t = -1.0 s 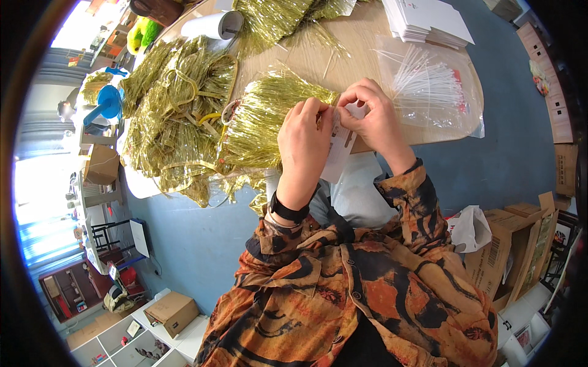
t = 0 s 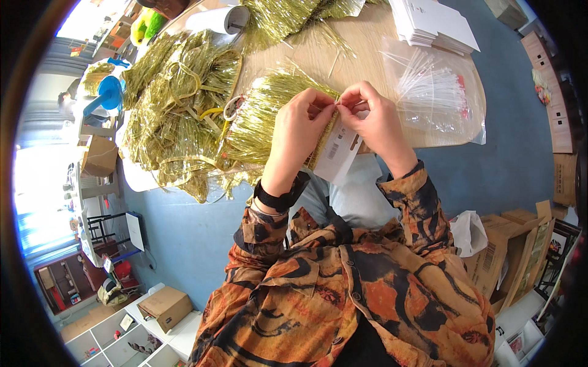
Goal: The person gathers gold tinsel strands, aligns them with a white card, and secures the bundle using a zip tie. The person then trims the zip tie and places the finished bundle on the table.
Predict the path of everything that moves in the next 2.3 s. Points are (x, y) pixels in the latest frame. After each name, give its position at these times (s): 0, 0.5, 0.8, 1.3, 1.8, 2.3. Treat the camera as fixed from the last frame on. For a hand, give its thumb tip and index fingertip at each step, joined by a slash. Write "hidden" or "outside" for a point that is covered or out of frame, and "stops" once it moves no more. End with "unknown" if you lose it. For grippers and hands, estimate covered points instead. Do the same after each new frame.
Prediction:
thin white zip tie: (336, 105) (334, 103) (334, 103) (337, 101) (337, 99) (324, 101)
left hand: (332, 108)/(326, 104) (328, 105)/(322, 102) (329, 106)/(323, 102) (331, 107)/(327, 102) (333, 97)/(324, 98) (314, 95)/(308, 100)

